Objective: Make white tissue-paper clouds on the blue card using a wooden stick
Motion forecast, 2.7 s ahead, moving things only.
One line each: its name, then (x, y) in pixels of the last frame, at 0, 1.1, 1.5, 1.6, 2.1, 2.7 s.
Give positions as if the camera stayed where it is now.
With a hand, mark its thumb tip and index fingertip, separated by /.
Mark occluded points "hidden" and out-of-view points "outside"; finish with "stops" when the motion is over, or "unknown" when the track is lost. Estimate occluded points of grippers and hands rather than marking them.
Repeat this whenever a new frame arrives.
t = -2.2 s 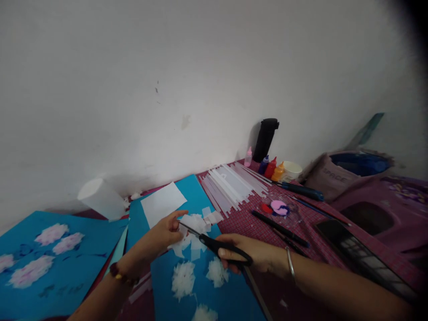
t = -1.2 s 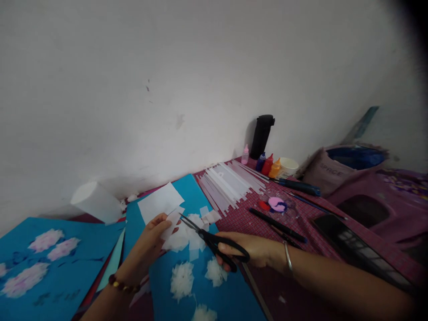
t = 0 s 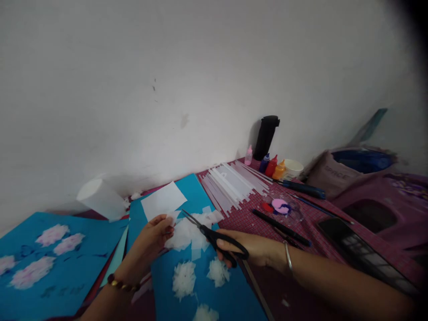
black-handled scissors: (213, 236) (210, 238) (213, 235) (216, 233) (227, 228) (264, 270)
small white tissue strip: (173, 218) (180, 224) hidden hidden hidden hidden
left hand: (177, 219)/(170, 221) (186, 220)/(181, 225) (183, 224)/(180, 223) (182, 228)/(182, 219) (185, 236)/(189, 230) (153, 319)/(157, 316)
right hand: (218, 243)/(218, 248) (213, 244)/(212, 248) (224, 233)/(216, 253) (229, 229)/(216, 249) (244, 226)/(225, 245) (263, 284)/(252, 262)

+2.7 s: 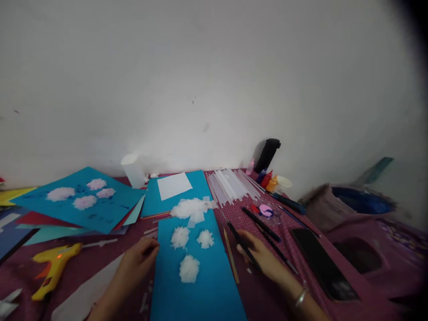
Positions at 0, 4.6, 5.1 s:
black-handled scissors: (239, 241) (240, 230) (240, 230)
wooden stick: (231, 255) (245, 274) (245, 276)
right hand: (237, 246)/(232, 236) (230, 266)/(228, 272) (235, 270)/(232, 279)

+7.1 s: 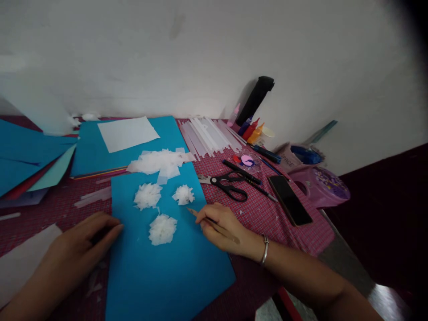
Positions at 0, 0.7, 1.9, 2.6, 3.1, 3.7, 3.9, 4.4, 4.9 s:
wooden stick: (215, 226) (219, 278) (185, 285) (218, 194) (212, 207) (226, 230) (214, 242) (209, 223) (223, 232)
left hand: (121, 229)/(118, 228) (123, 229)/(121, 230) (119, 231)/(119, 235) (138, 273)/(148, 277) unknown
right hand: (205, 222)/(198, 227) (209, 272)/(199, 277) (181, 304)/(161, 290) (217, 192)/(214, 198) (212, 211)/(204, 206) (229, 236)/(216, 235) (212, 244)/(199, 242) (209, 229)/(199, 231) (221, 231)/(221, 241)

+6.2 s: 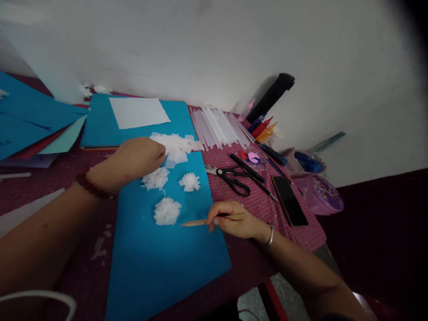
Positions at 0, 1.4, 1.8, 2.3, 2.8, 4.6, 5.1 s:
wooden stick: (209, 221) (240, 223) (240, 223) (240, 223) (242, 225) (223, 235) (225, 235)
right hand: (213, 223)/(209, 228) (243, 225)/(240, 233) (241, 225)/(239, 232) (240, 224)/(238, 231) (238, 225)/(237, 231) (209, 233)/(220, 240) (205, 236)/(222, 240)

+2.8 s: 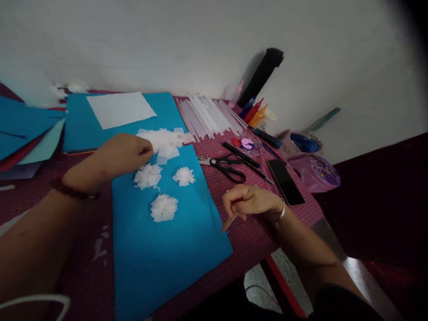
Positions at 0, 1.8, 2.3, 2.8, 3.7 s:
wooden stick: (237, 211) (216, 225) (220, 223) (232, 236) (211, 186)
right hand: (234, 212)/(234, 218) (204, 222)/(216, 228) (200, 226)/(219, 227) (227, 240)/(240, 238) (217, 190)/(204, 186)

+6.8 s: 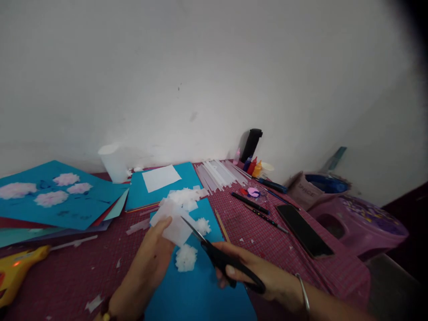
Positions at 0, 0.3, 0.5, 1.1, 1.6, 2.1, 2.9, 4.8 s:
black-handled scissors: (217, 254) (215, 255) (215, 253) (216, 253) (217, 253) (212, 254) (217, 263) (212, 262)
long white tissue sheet: hidden (175, 220) (177, 217) (181, 217) (178, 219) (178, 222) (179, 227) hidden
right hand: (230, 279)/(207, 254) (227, 277)/(205, 254) (220, 278)/(204, 250) (217, 275)/(204, 249) (220, 276)/(209, 251) (225, 279)/(206, 260) (220, 289)/(205, 260) (215, 285)/(202, 261)

